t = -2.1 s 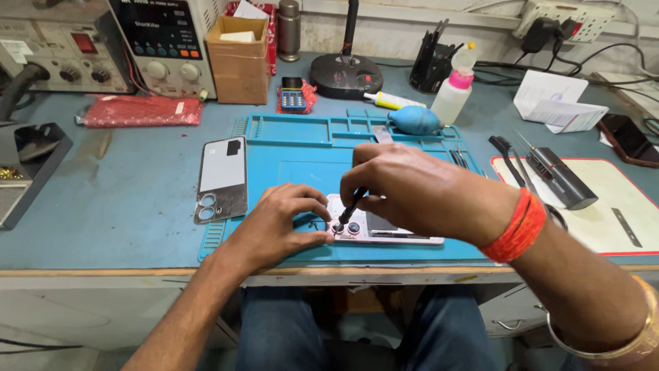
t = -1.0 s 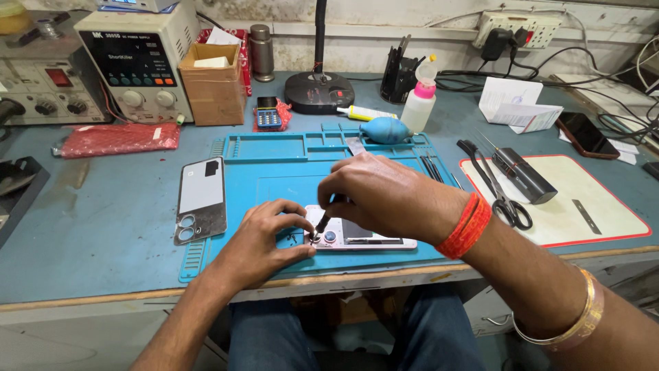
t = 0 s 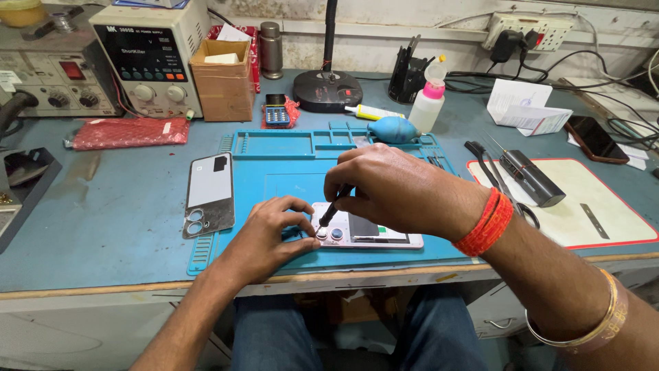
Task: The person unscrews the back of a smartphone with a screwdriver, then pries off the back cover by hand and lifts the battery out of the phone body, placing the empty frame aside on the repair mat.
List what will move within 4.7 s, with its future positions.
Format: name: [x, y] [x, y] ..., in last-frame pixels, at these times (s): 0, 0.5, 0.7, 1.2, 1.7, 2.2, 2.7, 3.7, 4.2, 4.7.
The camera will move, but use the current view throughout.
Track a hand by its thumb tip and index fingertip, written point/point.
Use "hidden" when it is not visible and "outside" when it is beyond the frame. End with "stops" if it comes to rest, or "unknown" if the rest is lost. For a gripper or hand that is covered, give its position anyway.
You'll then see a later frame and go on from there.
black precision screwdriver: [334, 206] [429, 178] [428, 179] [425, 178] [422, 179] [423, 178] [427, 179] stops
left hand: [318, 247]/[310, 239] [304, 231]/[304, 224] [301, 233]/[301, 226] [319, 262]/[313, 200] [316, 254]/[310, 207] [298, 230]/[308, 216] [308, 240]/[301, 238] [320, 260]/[310, 202] [316, 262]/[311, 206] [317, 261]/[314, 210]
right hand: [337, 206]/[336, 199] [429, 174]/[430, 165] [430, 176]/[433, 169] [424, 172]/[427, 164] [422, 172]/[426, 169] [421, 181]/[416, 168] [423, 175]/[435, 172] [437, 176]/[444, 176] [435, 172]/[441, 176] [427, 174]/[430, 173]

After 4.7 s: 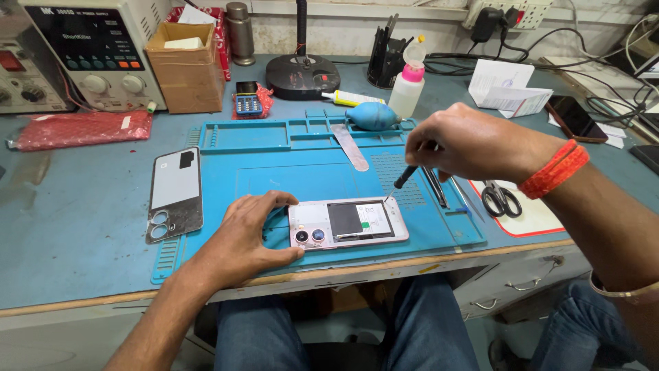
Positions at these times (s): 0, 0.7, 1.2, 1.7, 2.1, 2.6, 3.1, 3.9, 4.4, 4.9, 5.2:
left hand: [299, 256]/[295, 203] [387, 214]/[379, 193] [362, 208]/[357, 203] [266, 221]/[262, 212] [258, 237]/[252, 229] [264, 240]/[253, 231] [266, 236]/[255, 230] [359, 210]/[359, 196] [358, 199]/[361, 192] [361, 201]/[363, 195] [363, 202]/[364, 194]
right hand: [409, 162]/[413, 160] [421, 163]/[412, 152] [418, 160]/[415, 154] [403, 153]/[413, 152] [418, 157]/[423, 155] [413, 161]/[421, 159] [413, 162]/[428, 157] [416, 157]/[424, 157] [417, 160]/[425, 162] [418, 166]/[410, 155] [421, 166]/[412, 154]

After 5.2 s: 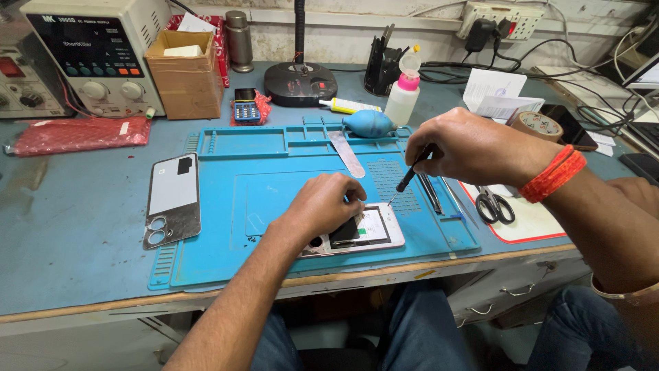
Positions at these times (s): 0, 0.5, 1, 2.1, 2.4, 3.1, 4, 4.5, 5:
black precision screwdriver: [413, 170] [383, 170] [370, 177] [414, 180] [409, 176] [410, 170] [440, 173] [422, 177] [414, 173]
left hand: [359, 208]/[360, 200] [349, 212]/[341, 207] [334, 228]/[327, 218] [268, 241]/[273, 231] [275, 243]/[271, 232] [301, 265]/[293, 200] [303, 267]/[294, 210] [301, 265]/[290, 210] [299, 258]/[290, 190]
right hand: [416, 173]/[407, 161] [395, 161]/[391, 154] [381, 170]/[377, 165] [412, 176]/[411, 167] [398, 174]/[400, 142] [407, 173]/[411, 134] [446, 171]/[467, 130] [420, 178]/[437, 139] [407, 171]/[421, 132]

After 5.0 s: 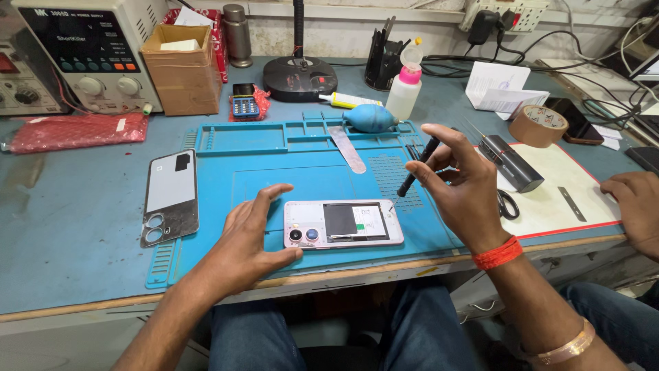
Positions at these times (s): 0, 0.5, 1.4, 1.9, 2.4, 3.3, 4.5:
left hand: [300, 255]/[290, 186] [298, 256]/[291, 197] [298, 256]/[294, 207] stops
right hand: [409, 167]/[423, 126] [408, 171]/[414, 129] [403, 177]/[408, 127] [404, 177]/[406, 125] [402, 179]/[413, 123] [408, 178]/[414, 123] [415, 174]/[419, 125]

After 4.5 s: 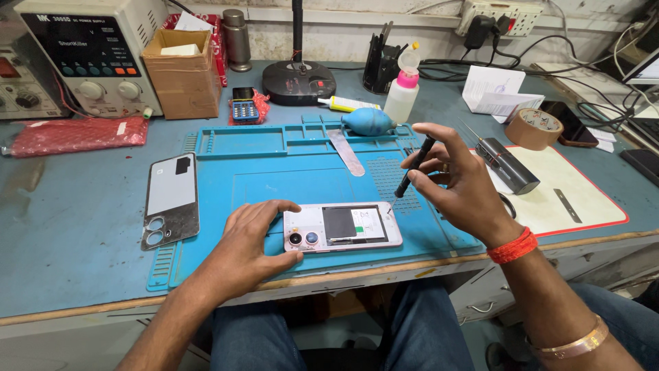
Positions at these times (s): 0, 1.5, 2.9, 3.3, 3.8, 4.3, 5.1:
black precision screwdriver: [413, 168] [438, 183] [454, 191] stops
left hand: [298, 259]/[293, 212] [259, 230]/[259, 230] [238, 248]/[231, 210] [243, 244]/[243, 209] [260, 235]/[258, 234] [256, 237]/[255, 235] [257, 239]/[252, 234]
right hand: [413, 177]/[416, 129] [436, 185]/[469, 151] [461, 189]/[493, 170] stops

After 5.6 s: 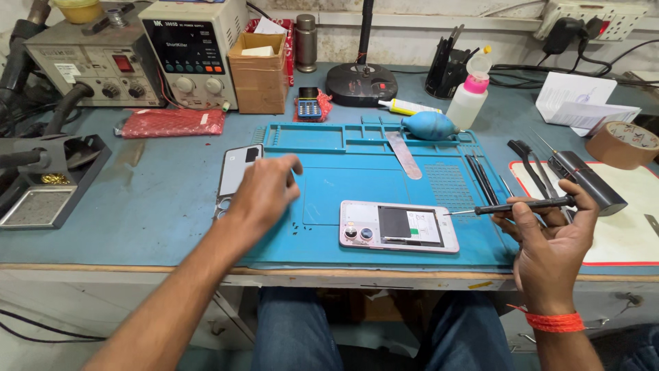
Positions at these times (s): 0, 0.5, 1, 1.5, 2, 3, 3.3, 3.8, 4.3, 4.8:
bunch of tiny black screws: [291, 190] [281, 155] stops
left hand: [292, 187]/[295, 172] [280, 155]/[281, 144] [294, 200]/[300, 190] [297, 223]/[302, 219] [295, 237]/[302, 235] [291, 224]/[310, 205] [283, 182]/[292, 167] [289, 178]/[293, 170] [272, 221]/[289, 220] [293, 222]/[291, 223]

